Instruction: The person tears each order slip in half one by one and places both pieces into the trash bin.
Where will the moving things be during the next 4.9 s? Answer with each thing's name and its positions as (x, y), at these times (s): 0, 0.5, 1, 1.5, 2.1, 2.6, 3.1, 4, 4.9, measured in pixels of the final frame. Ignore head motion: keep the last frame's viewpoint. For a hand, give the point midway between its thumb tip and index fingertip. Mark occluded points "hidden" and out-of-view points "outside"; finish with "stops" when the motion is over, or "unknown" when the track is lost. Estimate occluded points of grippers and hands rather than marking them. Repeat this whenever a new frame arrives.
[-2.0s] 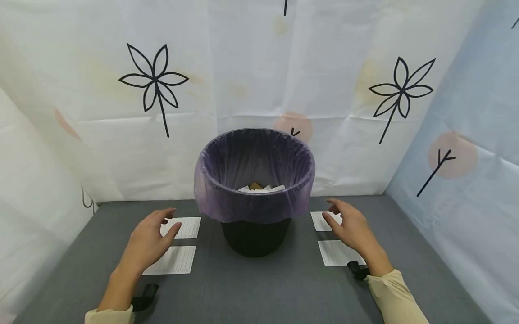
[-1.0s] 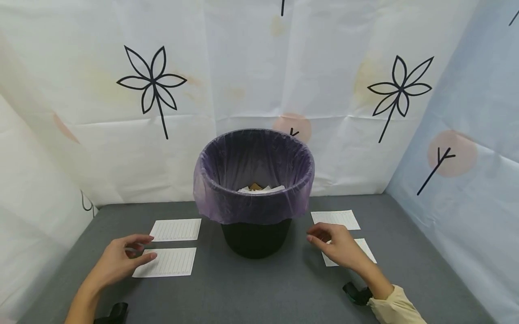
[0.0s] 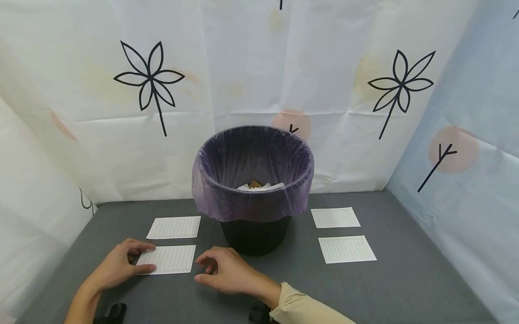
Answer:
white lined order slip: (165, 260) (165, 260) (165, 264) (165, 265) (165, 265) (164, 263) (170, 260) (220, 250) (258, 228)
left hand: (152, 262) (153, 260) (154, 262) (155, 262) (151, 263) (149, 261) (153, 257) (197, 248) (238, 228)
right hand: (194, 275) (178, 259) (180, 257) (182, 256) (183, 260) (177, 258) (182, 255) (237, 242) (281, 219)

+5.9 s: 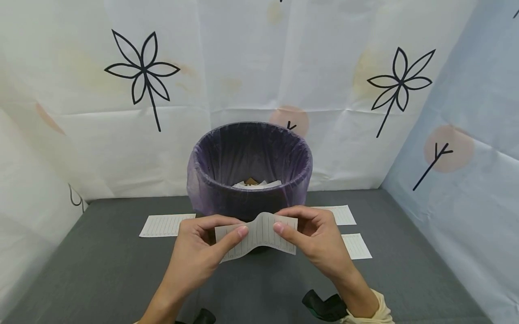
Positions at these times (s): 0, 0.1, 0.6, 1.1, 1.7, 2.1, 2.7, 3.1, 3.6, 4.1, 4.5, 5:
white lined order slip: (258, 232) (257, 232) (258, 242) (258, 240) (256, 246) (255, 247) (255, 248) (256, 250) (256, 251) (254, 257) stops
left hand: (245, 231) (245, 230) (245, 231) (244, 230) (252, 235) (251, 237) (251, 239) (252, 240) (253, 241) (252, 242) (251, 242) (249, 239)
right hand: (273, 224) (273, 224) (270, 228) (269, 228) (260, 233) (259, 234) (258, 236) (259, 236) (259, 237) (257, 243) stops

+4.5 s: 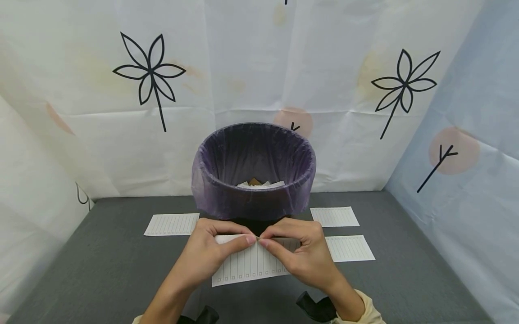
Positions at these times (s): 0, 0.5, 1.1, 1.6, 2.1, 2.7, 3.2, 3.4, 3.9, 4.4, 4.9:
white lined order slip: (256, 258) (254, 256) (254, 252) (254, 246) (253, 243) (253, 240) (254, 238) (254, 237) hidden hidden hidden
white lined half slip: hidden hidden hidden hidden hidden hidden hidden hidden (215, 238) (205, 232) (182, 196)
white lined half slip: hidden hidden hidden hidden hidden hidden hidden hidden (290, 232) (303, 222) (319, 191)
left hand: (255, 241) (253, 238) (248, 233) (238, 227) (232, 224) (230, 222) (227, 219) (226, 219) (221, 216) (209, 208) (188, 172)
right hand: (258, 244) (260, 240) (265, 236) (270, 230) (274, 226) (277, 223) (281, 220) (282, 219) (288, 216) (305, 204) (319, 172)

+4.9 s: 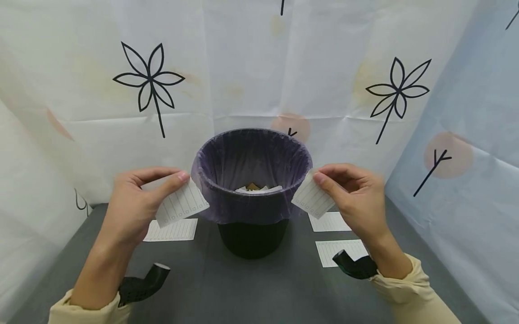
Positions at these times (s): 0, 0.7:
white lined half slip: (180, 200) (190, 135)
white lined half slip: (315, 194) (312, 126)
left hand: (187, 176) (201, 114)
right hand: (315, 176) (307, 102)

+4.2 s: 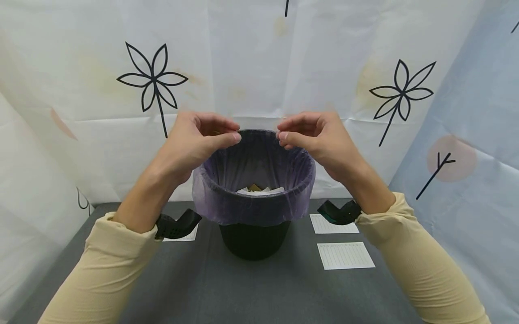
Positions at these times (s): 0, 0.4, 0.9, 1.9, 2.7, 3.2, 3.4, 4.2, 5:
left hand: (237, 132) (229, 159) (223, 203) (234, 237) (250, 253) (280, 262) (291, 264) (323, 256) (329, 253)
right hand: (278, 134) (290, 164) (298, 203) (296, 237) (290, 244) (313, 239) (325, 239) (354, 245) (351, 249)

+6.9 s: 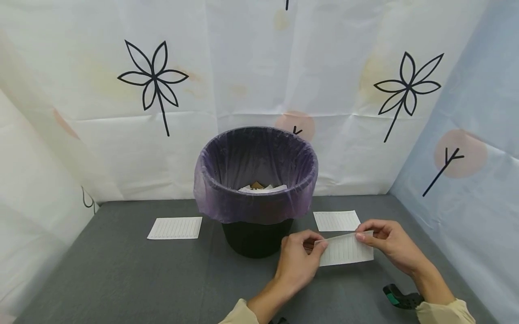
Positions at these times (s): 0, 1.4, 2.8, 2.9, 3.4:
white lined order slip: (345, 249) (273, 240) (262, 243) (262, 243) (257, 248)
left hand: (327, 243) (249, 230) (239, 231) (239, 232) (248, 236)
right hand: (357, 237) (295, 228) (280, 228) (280, 228) (274, 232)

